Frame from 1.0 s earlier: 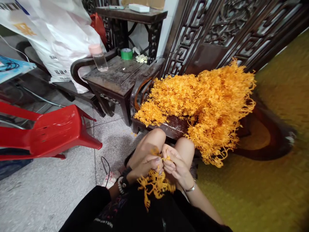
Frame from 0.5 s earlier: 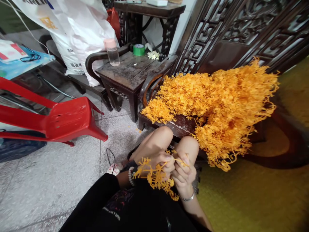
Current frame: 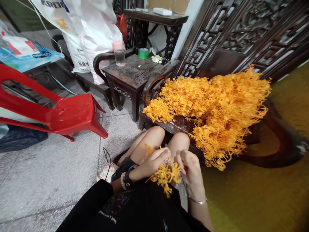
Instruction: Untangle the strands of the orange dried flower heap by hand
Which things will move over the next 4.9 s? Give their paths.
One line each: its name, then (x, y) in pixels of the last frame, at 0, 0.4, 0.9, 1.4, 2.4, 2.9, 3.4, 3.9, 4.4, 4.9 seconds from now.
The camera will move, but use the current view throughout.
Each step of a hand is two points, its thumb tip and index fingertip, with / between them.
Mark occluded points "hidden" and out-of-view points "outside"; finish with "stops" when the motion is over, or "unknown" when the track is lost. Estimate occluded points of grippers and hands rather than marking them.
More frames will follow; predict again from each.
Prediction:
small bunch of orange dried flower strands: (165, 174) (156, 149) (154, 150) (153, 159) (158, 153) (166, 176) (161, 159) (171, 143) (170, 141) (165, 145)
left hand: (171, 149)/(170, 159) (159, 137)/(152, 144) (159, 142)/(155, 148) unknown
right hand: (192, 151)/(186, 166) (169, 135)/(164, 142) (156, 139)/(159, 146) (172, 127)/(172, 139) (168, 144)/(166, 154) (178, 152)/(177, 168) (195, 138)/(190, 153) (181, 137)/(181, 137) (181, 130)/(175, 137) (171, 133)/(172, 143)

